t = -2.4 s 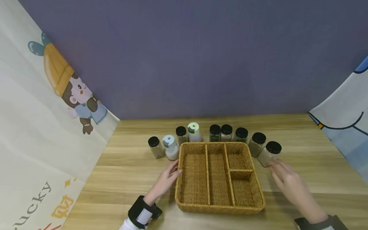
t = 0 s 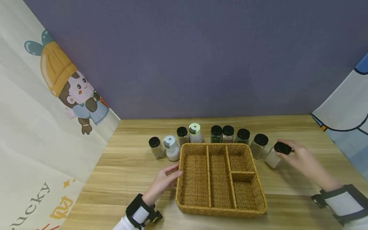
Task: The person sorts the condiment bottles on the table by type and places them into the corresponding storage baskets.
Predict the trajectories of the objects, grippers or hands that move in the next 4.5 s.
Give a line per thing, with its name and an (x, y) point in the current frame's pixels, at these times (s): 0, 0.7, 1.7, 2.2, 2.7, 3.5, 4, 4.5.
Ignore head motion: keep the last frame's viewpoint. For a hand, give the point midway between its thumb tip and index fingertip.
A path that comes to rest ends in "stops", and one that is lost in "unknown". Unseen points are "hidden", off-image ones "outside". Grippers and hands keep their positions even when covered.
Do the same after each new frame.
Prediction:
black-lidded jar of beige powder: (278, 155) (272, 148) (246, 145) (242, 148) (241, 151) (240, 153) stops
right hand: (281, 148) (275, 142) (247, 142) (244, 145) (242, 148) (242, 150) stops

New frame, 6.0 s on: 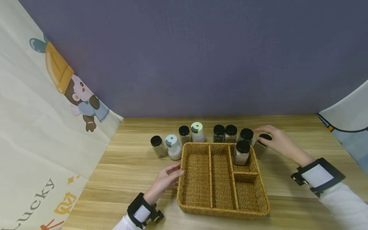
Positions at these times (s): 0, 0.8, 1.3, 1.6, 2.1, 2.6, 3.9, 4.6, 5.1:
black-lidded jar of brown spice: (262, 146) (261, 144) (260, 142) (260, 143) (260, 143) (261, 142) (263, 129) (256, 124) (242, 120)
right hand: (259, 134) (264, 137) (263, 138) (263, 139) (263, 139) (265, 138) (267, 123) (260, 118) (244, 116)

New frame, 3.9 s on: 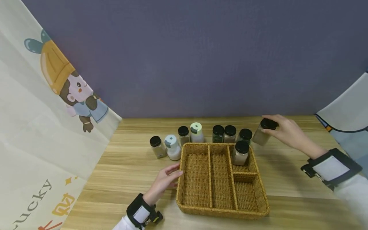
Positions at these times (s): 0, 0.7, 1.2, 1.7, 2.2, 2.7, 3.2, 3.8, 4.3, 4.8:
black-lidded jar of brown spice: (265, 132) (259, 127) (245, 125) (235, 130) (230, 136) (225, 140) (222, 144) (221, 147) (220, 149) (220, 152)
right hand: (266, 123) (259, 118) (244, 117) (234, 123) (228, 130) (223, 135) (220, 140) (218, 143) (217, 147) (218, 149)

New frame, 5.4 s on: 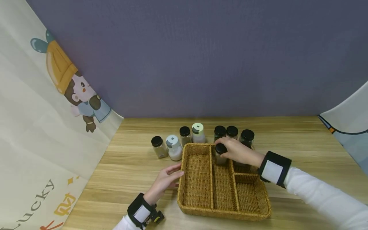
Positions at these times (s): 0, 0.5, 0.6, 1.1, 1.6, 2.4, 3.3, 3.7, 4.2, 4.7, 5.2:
right hand: (219, 152) (218, 152) (218, 152) (218, 152) (218, 150) (232, 133) (245, 133) (246, 135) (246, 136) (246, 136) (247, 133)

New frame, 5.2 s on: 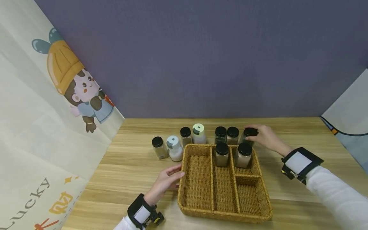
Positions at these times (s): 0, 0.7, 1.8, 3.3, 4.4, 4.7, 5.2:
black-lidded jar of green herbs: (249, 136) (255, 132) (262, 130) (266, 150) (260, 168) (259, 173) (257, 177)
right hand: (248, 133) (255, 125) (262, 121) (266, 144) (258, 165) (257, 170) (254, 174)

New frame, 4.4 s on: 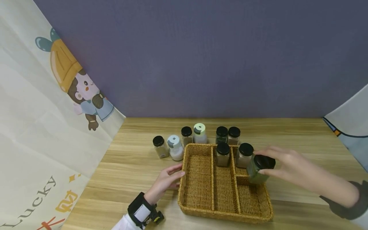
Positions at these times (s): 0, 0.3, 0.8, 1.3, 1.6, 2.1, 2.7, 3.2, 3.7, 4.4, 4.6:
black-lidded jar of green herbs: (261, 169) (259, 173) (257, 177) (255, 181) (253, 183) (252, 184) (251, 185) stops
right hand: (259, 165) (257, 170) (255, 175) (254, 179) (252, 180) (250, 182) (250, 182) (250, 183) stops

